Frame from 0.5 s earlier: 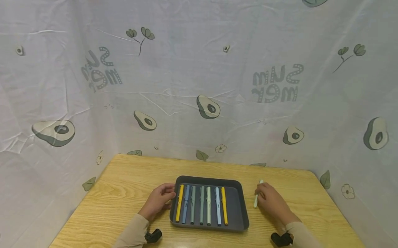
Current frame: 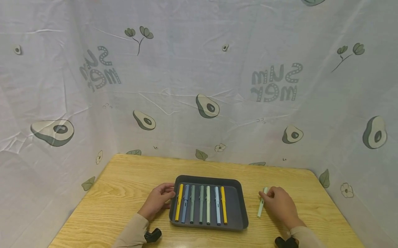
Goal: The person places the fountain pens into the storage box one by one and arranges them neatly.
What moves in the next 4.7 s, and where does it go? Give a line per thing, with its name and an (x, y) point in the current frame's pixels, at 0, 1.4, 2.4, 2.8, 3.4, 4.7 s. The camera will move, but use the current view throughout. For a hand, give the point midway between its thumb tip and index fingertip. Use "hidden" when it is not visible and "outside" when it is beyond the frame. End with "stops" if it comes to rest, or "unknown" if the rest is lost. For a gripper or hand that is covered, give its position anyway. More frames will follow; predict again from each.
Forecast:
pale green fountain pen: (262, 202) (267, 201) (266, 195) (263, 196) (255, 197) (232, 203)
right hand: (267, 197) (269, 193) (268, 186) (266, 187) (257, 188) (235, 194)

